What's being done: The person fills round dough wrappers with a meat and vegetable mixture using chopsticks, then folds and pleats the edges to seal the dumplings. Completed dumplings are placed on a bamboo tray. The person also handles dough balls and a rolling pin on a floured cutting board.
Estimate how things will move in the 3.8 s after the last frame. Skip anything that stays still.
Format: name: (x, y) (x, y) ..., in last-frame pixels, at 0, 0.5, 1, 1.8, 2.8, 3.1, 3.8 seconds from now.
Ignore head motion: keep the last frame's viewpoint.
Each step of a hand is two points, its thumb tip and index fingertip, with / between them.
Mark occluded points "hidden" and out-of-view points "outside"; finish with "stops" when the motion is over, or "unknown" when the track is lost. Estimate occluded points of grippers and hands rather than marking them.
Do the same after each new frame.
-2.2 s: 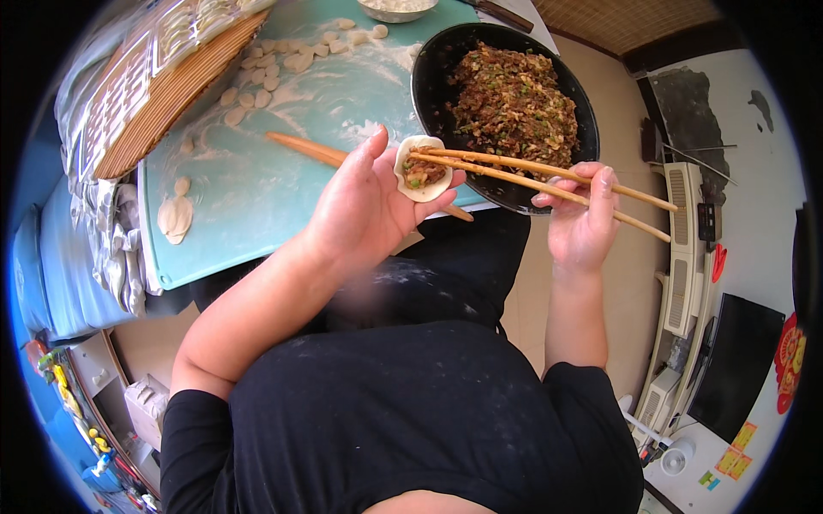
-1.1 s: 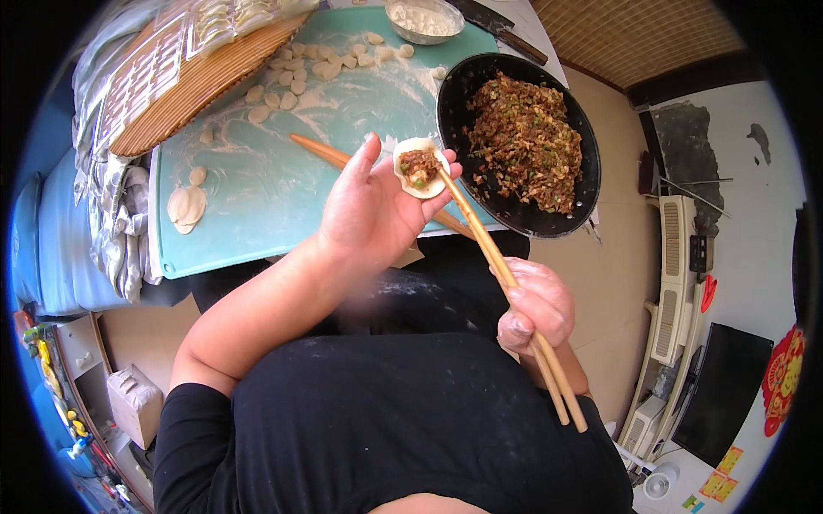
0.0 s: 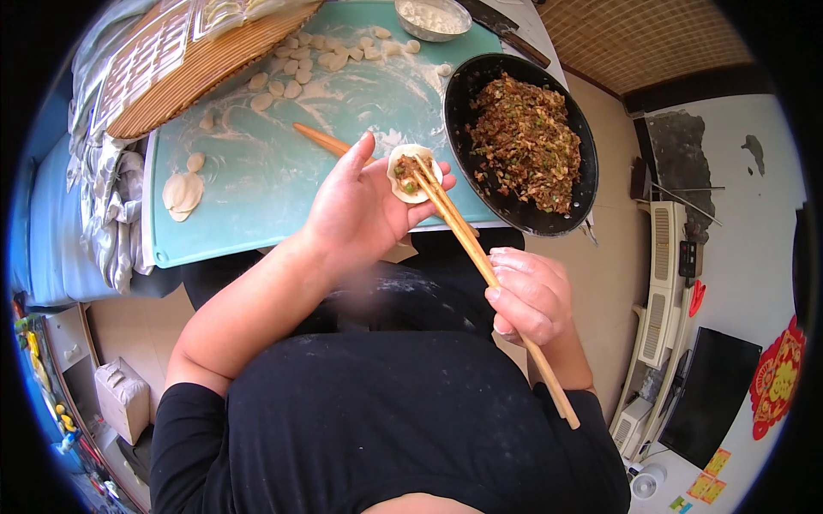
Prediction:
pair of wooden chopsticks: (498, 284) (548, 270) (530, 209) (583, 198) (509, 220) stops
dumpling wrapper with filling: (413, 173) (404, 177) (411, 188) (392, 190) (407, 232) (397, 240) (393, 255)
left hand: (369, 132)/(437, 153) (358, 134)/(426, 151) (366, 140)/(432, 158) (357, 152)/(415, 168) (387, 190)/(433, 206) (396, 215)/(427, 221) (410, 285)/(420, 224)
right hand: (487, 329)/(499, 290) (593, 299)/(564, 267) (600, 193)/(572, 196) (599, 189)/(583, 183) (429, 266)/(420, 250) (419, 278)/(406, 267) (419, 267)/(427, 257)

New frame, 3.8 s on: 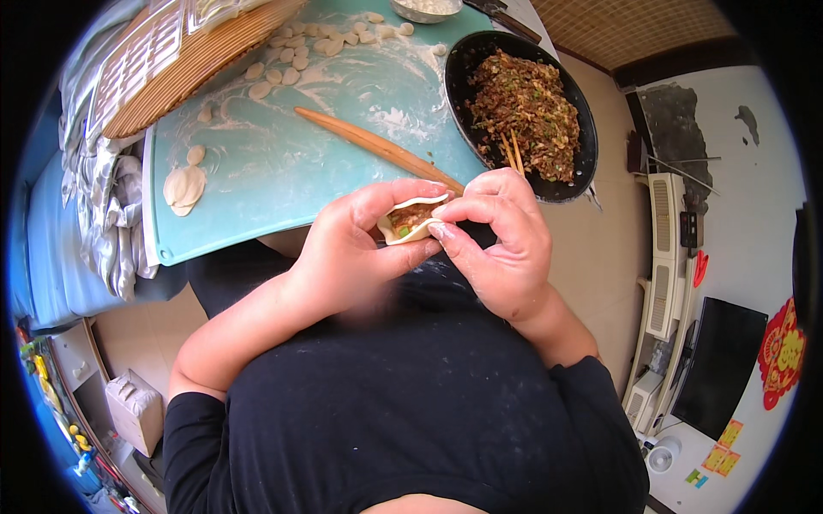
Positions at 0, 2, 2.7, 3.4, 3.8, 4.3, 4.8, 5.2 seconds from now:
dumpling wrapper with filling: (411, 220) (408, 212) (398, 204) stops
left hand: (430, 250)/(436, 189) (407, 250)/(408, 183) (398, 233)/(405, 181) (409, 237)/(410, 185) (408, 236)/(412, 188) (411, 239)/(413, 189) (405, 237)/(411, 187) (416, 235)/(408, 180)
right hand: (439, 229)/(448, 216) (443, 229)/(445, 194) (438, 220)/(439, 203) (431, 219)/(431, 192) (433, 215)/(437, 201) (423, 219)/(424, 193) (431, 212)/(432, 203) (428, 214)/(427, 191)

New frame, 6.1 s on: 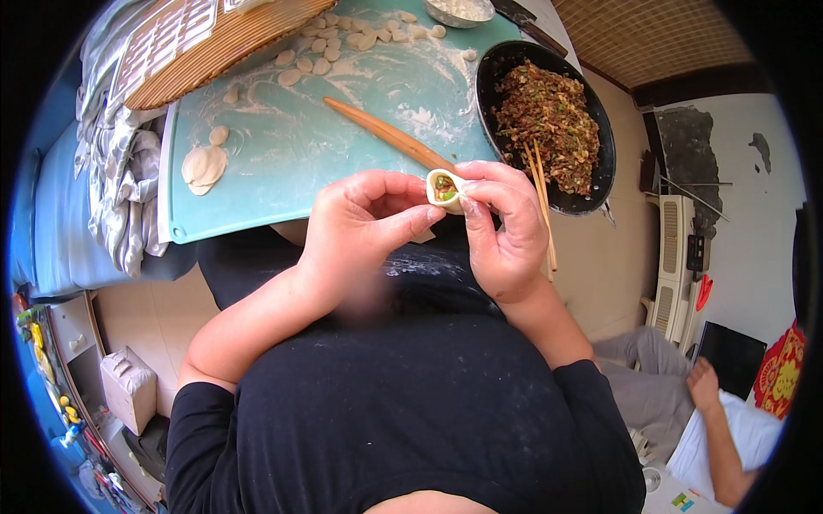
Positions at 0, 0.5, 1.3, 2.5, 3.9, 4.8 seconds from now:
dumpling wrapper with filling: (446, 191) (445, 190) (439, 203) (442, 209) (416, 189) (382, 225)
left hand: (436, 218)/(429, 190) (425, 207)/(422, 191) (419, 189)/(424, 184) (424, 209)/(434, 192) (428, 205)/(438, 170) (394, 215)/(425, 192)
right hand: (461, 199)/(470, 185) (449, 208)/(460, 193) (453, 206)/(461, 195) (450, 216)/(454, 201) (455, 186)/(456, 179) (423, 202)/(433, 218)

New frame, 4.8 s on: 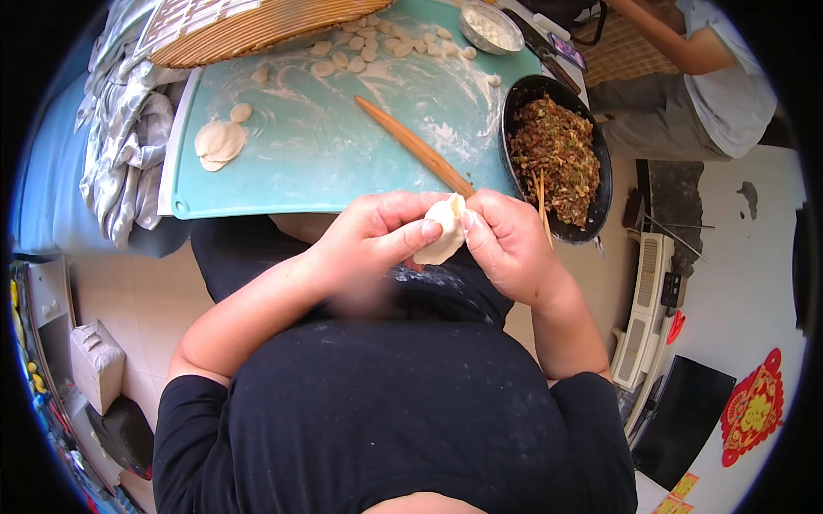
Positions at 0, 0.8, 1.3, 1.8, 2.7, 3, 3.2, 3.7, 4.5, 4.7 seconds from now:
dumpling wrapper with filling: (442, 230) (440, 222) (443, 216) (435, 196) outside outside outside outside outside outside
left hand: (438, 222)/(459, 205) (431, 208)/(447, 194) (428, 208)/(438, 186) (430, 209)/(434, 172) outside outside outside (317, 50)/(324, 40) (310, 116)/(323, 111) (304, 128)/(317, 122)
right hand: (464, 215)/(466, 230) (454, 212)/(458, 227) (457, 212)/(462, 225) (453, 220)/(461, 226) (560, 202)/(559, 203) (571, 199)/(571, 200) (574, 167)/(576, 166) outside outside (543, 7)/outside

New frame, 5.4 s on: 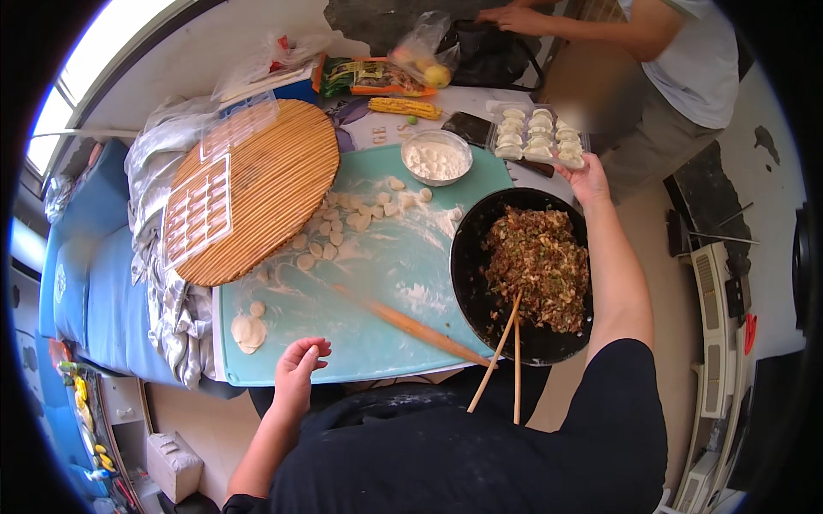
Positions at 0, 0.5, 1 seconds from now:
clear plastic tray of dumplings: (539, 135) (526, 146) (521, 146)
left hand: (315, 348)/(322, 341) (318, 344)/(325, 338) (276, 329)/(280, 322)
right hand: (582, 152)/(568, 144) (561, 157)/(555, 156) (566, 170)/(569, 178)

